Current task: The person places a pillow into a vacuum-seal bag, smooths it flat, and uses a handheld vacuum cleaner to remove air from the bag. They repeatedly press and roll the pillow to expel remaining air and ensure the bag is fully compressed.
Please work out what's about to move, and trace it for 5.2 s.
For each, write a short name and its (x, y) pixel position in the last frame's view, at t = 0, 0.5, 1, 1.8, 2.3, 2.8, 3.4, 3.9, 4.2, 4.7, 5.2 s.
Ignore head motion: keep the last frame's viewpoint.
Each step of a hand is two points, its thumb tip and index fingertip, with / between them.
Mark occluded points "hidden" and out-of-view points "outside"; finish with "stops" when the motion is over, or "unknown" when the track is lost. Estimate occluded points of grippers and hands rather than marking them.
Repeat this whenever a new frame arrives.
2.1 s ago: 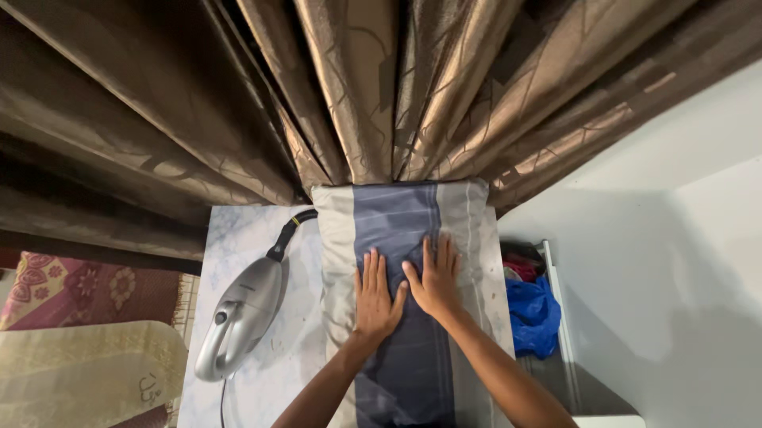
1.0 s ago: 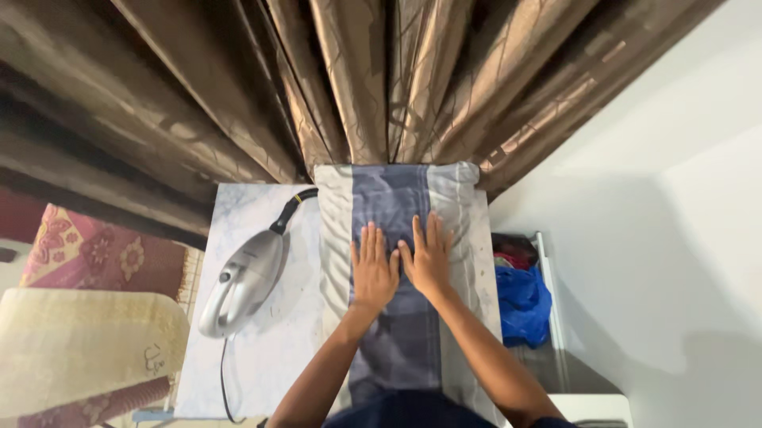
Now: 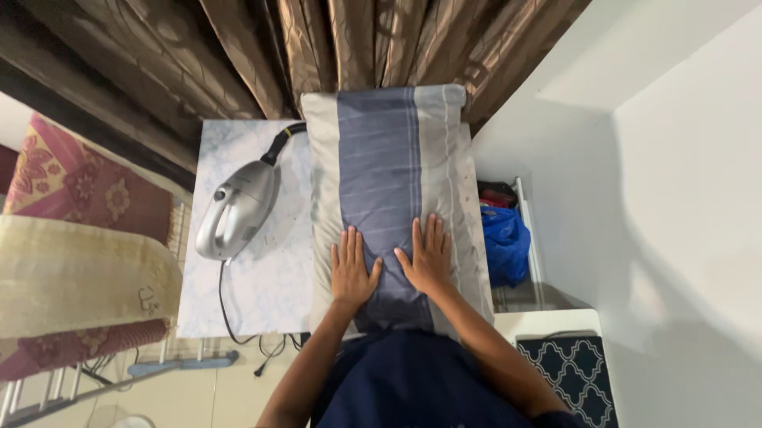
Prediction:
grey pillow with blue stripe: (391, 204) (391, 204) (391, 204) (391, 204) (391, 204) (391, 204) (391, 204) (391, 204) (392, 221) (403, 196) (413, 187)
left hand: (379, 260)/(355, 233) (397, 231)/(373, 209) (391, 206)/(367, 180) (340, 126)/(310, 108) (399, 194)/(380, 165) (390, 241)/(372, 212) (395, 272)/(371, 242) (389, 209)/(362, 185) (339, 163)/(310, 175) (344, 136)/(338, 139) (387, 132)/(361, 126)
right hand: (398, 251)/(419, 219) (409, 218)/(428, 189) (402, 194)/(418, 167) (413, 134)/(427, 111) (403, 180)/(418, 151) (407, 238)/(421, 204) (418, 262)/(437, 230) (416, 201)/(433, 174) (436, 166)/(460, 168) (456, 142)/(461, 147) (464, 152)/(470, 138)

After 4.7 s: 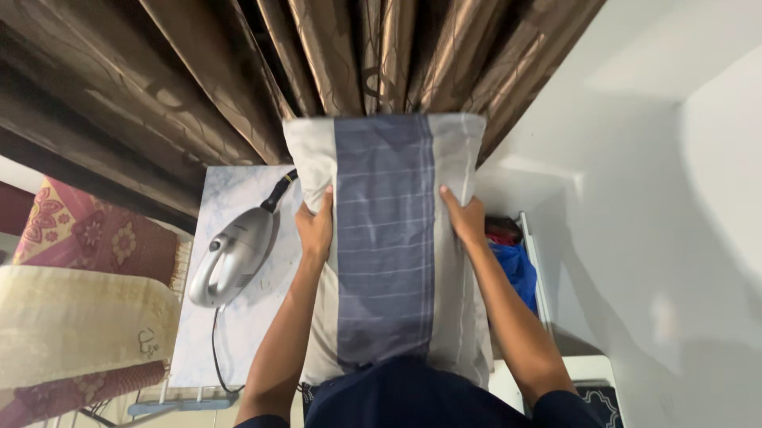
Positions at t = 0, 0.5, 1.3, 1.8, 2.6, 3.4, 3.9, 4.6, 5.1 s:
grey pillow with blue stripe: (391, 244) (395, 238) (388, 257) (408, 264) (403, 242) (403, 246) (402, 235) (396, 255) (384, 245)
left hand: (329, 190)/(324, 189) (361, 195)/(339, 186) (354, 204)/(359, 218) (411, 232)/(392, 208) (404, 200)/(390, 167) (409, 204)/(395, 169) (396, 227)/(366, 204) (393, 275)/(370, 240) (415, 238)/(382, 190)
right hand: (442, 189)/(450, 191) (447, 204)/(456, 185) (399, 246)/(428, 202) (437, 220)/(449, 191) (409, 190)/(409, 148) (413, 207)/(424, 165) (413, 207)/(430, 173) (408, 275)/(425, 242) (386, 177)/(397, 141)

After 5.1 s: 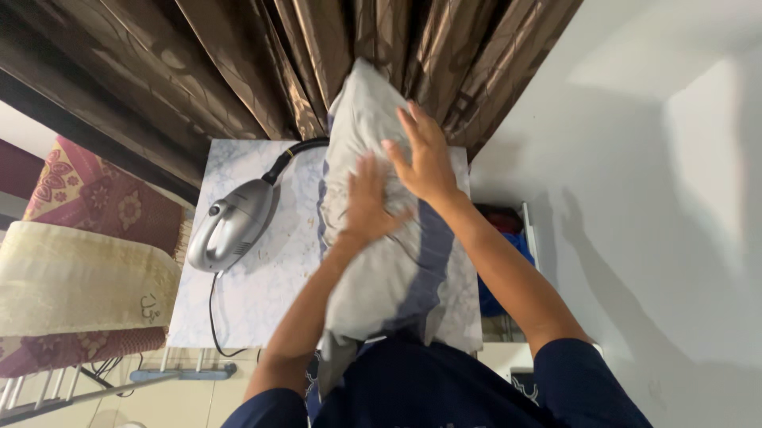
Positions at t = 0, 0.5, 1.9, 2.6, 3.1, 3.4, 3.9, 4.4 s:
grey pillow with blue stripe: (381, 216) (408, 232) (389, 197) (404, 241) (406, 251) (383, 214) (386, 209) (389, 206)
left hand: (412, 212)/(383, 162) (428, 267)/(399, 216) (346, 180)/(329, 144) (377, 179)/(350, 148) (344, 206)/(346, 203) (345, 177)/(318, 150) (322, 219)/(286, 217) (386, 213)/(370, 180)
right hand: (386, 145)/(401, 110) (396, 165)/(405, 129) (443, 163)/(468, 132) (420, 170)/(444, 147) (456, 190)/(461, 197) (441, 146)/(463, 122) (466, 182)/(493, 178) (390, 211)/(402, 178)

